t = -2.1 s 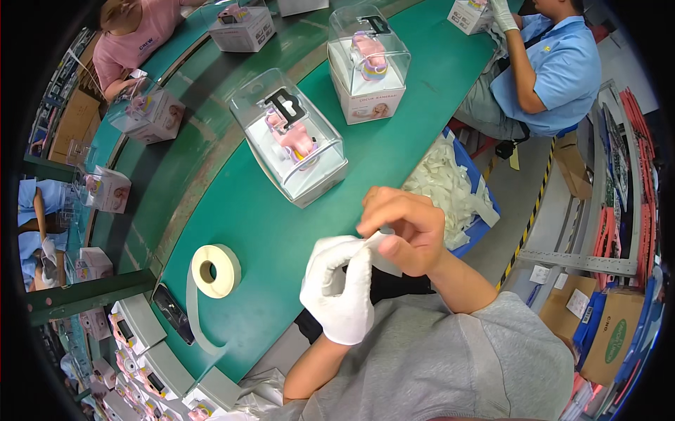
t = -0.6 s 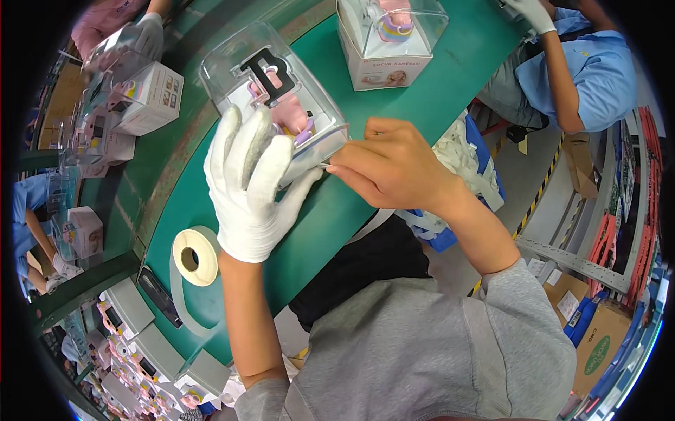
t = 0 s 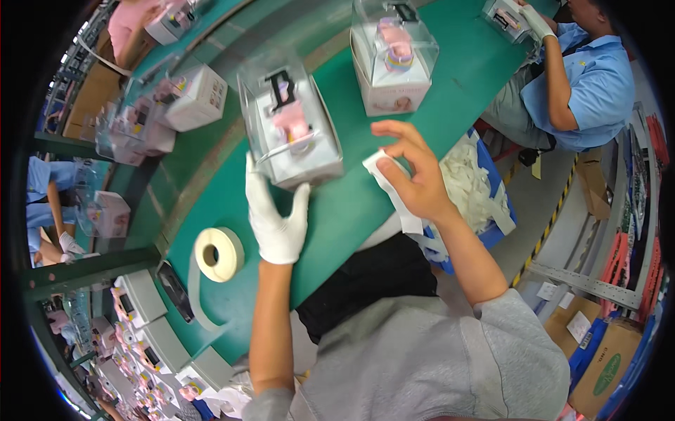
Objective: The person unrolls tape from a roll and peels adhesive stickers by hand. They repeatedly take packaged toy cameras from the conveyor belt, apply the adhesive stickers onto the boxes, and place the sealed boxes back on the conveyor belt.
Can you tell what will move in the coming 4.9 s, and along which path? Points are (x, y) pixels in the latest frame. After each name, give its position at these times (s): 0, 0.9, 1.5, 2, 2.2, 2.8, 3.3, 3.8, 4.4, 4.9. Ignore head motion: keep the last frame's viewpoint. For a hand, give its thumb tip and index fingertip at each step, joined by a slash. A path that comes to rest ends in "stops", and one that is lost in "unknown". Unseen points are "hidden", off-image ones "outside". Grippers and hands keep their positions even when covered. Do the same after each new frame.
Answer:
white sticker backing strip: (390, 189) (433, 153) (417, 215) (330, 272) (310, 297) (309, 321) (294, 337) (308, 305) (291, 310) (296, 317)
boxed pink toy camera: (290, 121) (345, 56) stops
boxed pink toy camera: (190, 95) (190, 95) (195, 104) (243, 165) (243, 165) (243, 165) (243, 165) (243, 165) (224, 191) (202, 207)
left hand: (304, 187)/(257, 161) (288, 89)/(249, 56) (196, 109)/(191, 115) (287, 263)/(279, 239) (304, 296)/(297, 287) (308, 322)/(294, 318) (286, 321)/(281, 319) (246, 277)/(169, 277) (236, 266)/(180, 282) (222, 274)/(172, 274)
right hand: (380, 163)/(383, 162) (449, 91)/(445, 94) (433, 183)/(430, 187) (327, 264)/(334, 264) (306, 295)/(308, 291) (287, 326)/(311, 322) (278, 326)/(291, 325) (264, 268)/(270, 260) (246, 270)/(255, 264) (253, 276)/(257, 275)

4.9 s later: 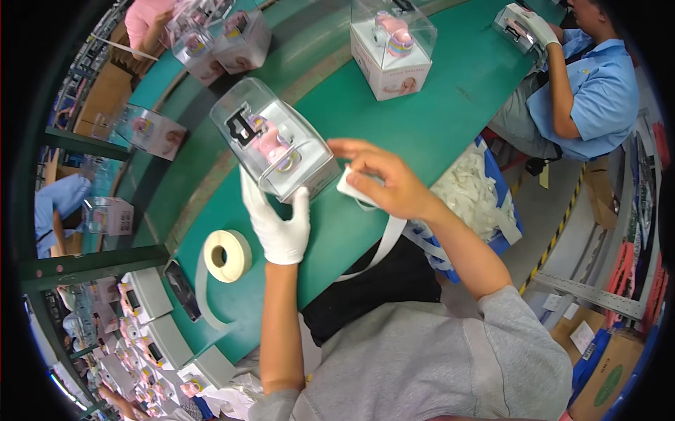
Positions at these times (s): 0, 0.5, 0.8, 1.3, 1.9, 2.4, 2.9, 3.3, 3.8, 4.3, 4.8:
white sticker backing strip: (390, 226) (391, 210) (395, 203) (393, 210) (406, 205) (361, 339) (348, 355) (361, 354) (350, 322) (366, 261) (363, 251)
boxed pink toy camera: (274, 140) (342, 89) (337, 96) stops
boxed pink toy camera: (243, 40) (243, 40) (243, 40) (240, 28) (237, 135) (248, 199) (248, 199) (248, 199) (248, 199) (252, 197) (248, 191)
left hand: (301, 191)/(253, 170) (346, 132)/(306, 105) (235, 85)/(220, 69) (235, 49)/(230, 47) (242, 166)/(234, 168) (349, 330)/(337, 320) (356, 349)/(347, 351) (363, 350)/(351, 353) (348, 325)/(340, 325) (302, 238)/(220, 214) (290, 216)/(229, 204)
right hand: (352, 178)/(353, 181) (382, 164)/(385, 165) (394, 155)/(394, 161) (386, 167)/(385, 169) (405, 161)/(404, 165) (356, 334)/(359, 327) (351, 357)/(357, 352) (352, 362)/(359, 351) (350, 325)/(355, 320) (321, 221)/(319, 216) (313, 207)/(315, 206)

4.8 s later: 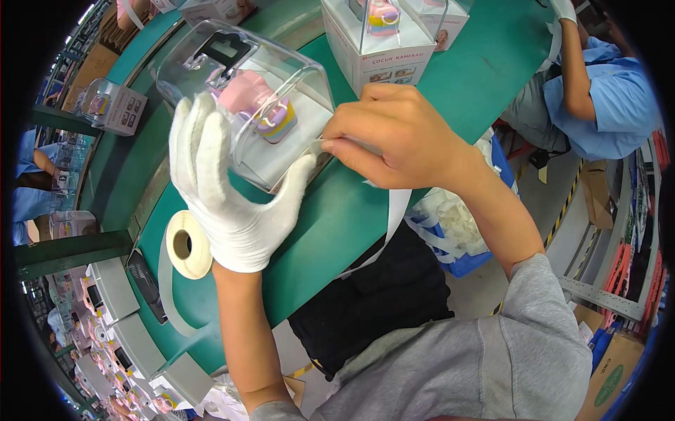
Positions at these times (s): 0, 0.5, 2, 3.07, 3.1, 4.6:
white sticker backing strip: (397, 207) (411, 186) (440, 163) (397, 333) (396, 335) (379, 253)
boxed pink toy camera: (251, 108) (251, 106) (322, 53) stops
boxed pink toy camera: (216, 8) (216, 8) outside (206, 205) (206, 205) (202, 151)
left hand: (301, 154)/(221, 108) (282, 151)/(205, 116) outside (369, 324)/(363, 319) (370, 325)/(365, 322) (271, 204)/(150, 171)
right hand: (335, 144)/(339, 142) (391, 105)/(393, 105) (442, 122)/(448, 123) (388, 339)/(382, 327) (388, 339)/(382, 325) (292, 207)/(299, 197)

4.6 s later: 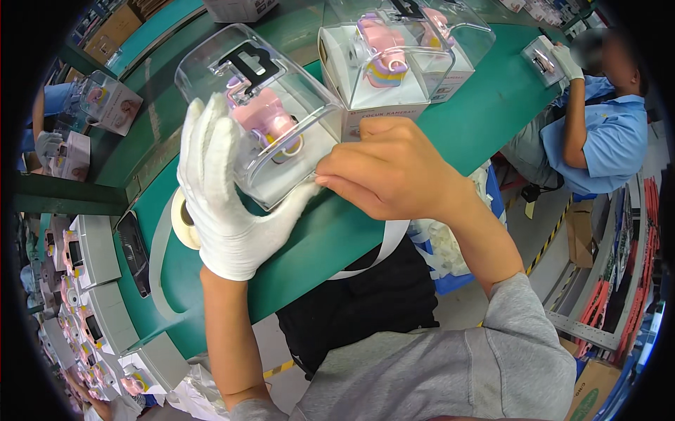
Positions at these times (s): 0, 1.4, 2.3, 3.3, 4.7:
white sticker backing strip: (392, 234) (496, 135) (522, 160) (420, 304) (405, 251)
boxed pink toy camera: (451, 47) (502, 32) (504, 48) hidden hidden
boxed pink toy camera: (380, 63) (475, 38) (471, 54) stops
boxed pink toy camera: (264, 116) (421, 31) (416, 49) stops
boxed pink toy camera: (108, 102) (108, 102) (136, 71) (262, 123) (262, 123)
left hand: (304, 179)/(229, 113) (418, 83)/(371, 25) (142, 68)/(131, 75) (396, 310)/(391, 308) (312, 215)/(161, 129)
right hand: (325, 184)/(333, 176) (508, 73)/(505, 79) (534, 150)/(528, 151) (416, 314)/(425, 307) (369, 184)/(372, 182)

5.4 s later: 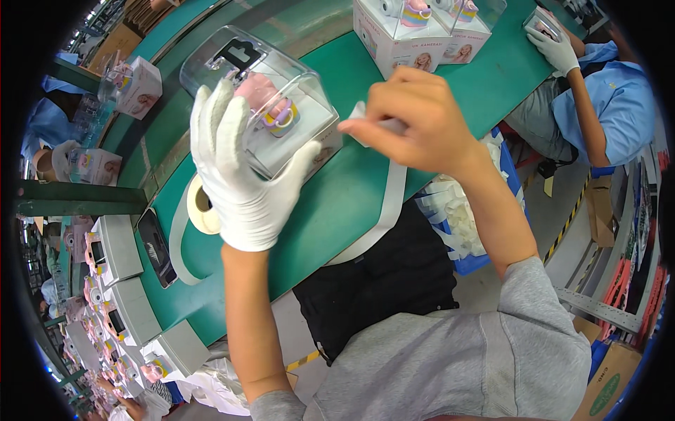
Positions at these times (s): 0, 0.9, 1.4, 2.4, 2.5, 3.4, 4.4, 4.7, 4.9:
white sticker backing strip: (393, 195) (413, 169) (429, 149) (424, 200) (423, 219) (388, 292) (371, 238) (373, 228) (375, 220)
boxed pink toy camera: (264, 108) (338, 37) (341, 52) stops
boxed pink toy camera: (132, 86) (132, 86) (132, 86) (255, 113) (277, 129) (249, 158) (241, 140) (243, 130) (242, 130)
left hand: (311, 145)/(244, 92) (351, 96)/(301, 45) (150, 92)/(132, 74) (257, 152)/(252, 156) (289, 185)/(287, 180) (380, 300)/(372, 301) (308, 205)/(192, 129) (299, 183)/(209, 122) (303, 177)/(213, 120)
right hand: (352, 134)/(371, 127) (411, 115)/(416, 115) (434, 132)/(444, 134) (436, 164)/(438, 165) (434, 198)/(437, 196) (371, 310)/(387, 292) (329, 189)/(331, 184) (325, 177)/(333, 172) (340, 169)/(361, 164)

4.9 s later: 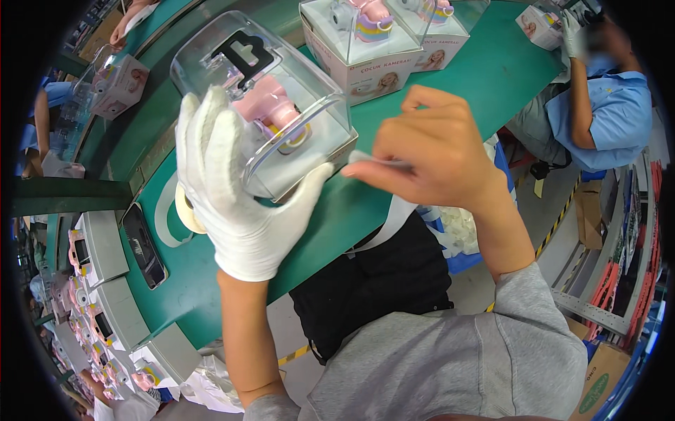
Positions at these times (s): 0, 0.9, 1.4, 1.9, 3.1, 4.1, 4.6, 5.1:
white sticker backing strip: (398, 214) (472, 127) hidden hidden (429, 152) (414, 147) (430, 161) (367, 205)
boxed pink toy camera: (441, 32) (442, 13) hidden hidden hidden hidden hidden hidden
boxed pink toy camera: (361, 44) (382, 22) (454, 13) hidden hidden hidden hidden hidden
boxed pink toy camera: (267, 108) (303, 55) (394, 26) stops
left hand: (320, 166)/(239, 93) (333, 114)/(276, 72) (397, 78)/(343, 32) (399, 174)/(375, 120) unknown
right hand: (363, 160)/(386, 156) (468, 58)/(465, 57) unknown

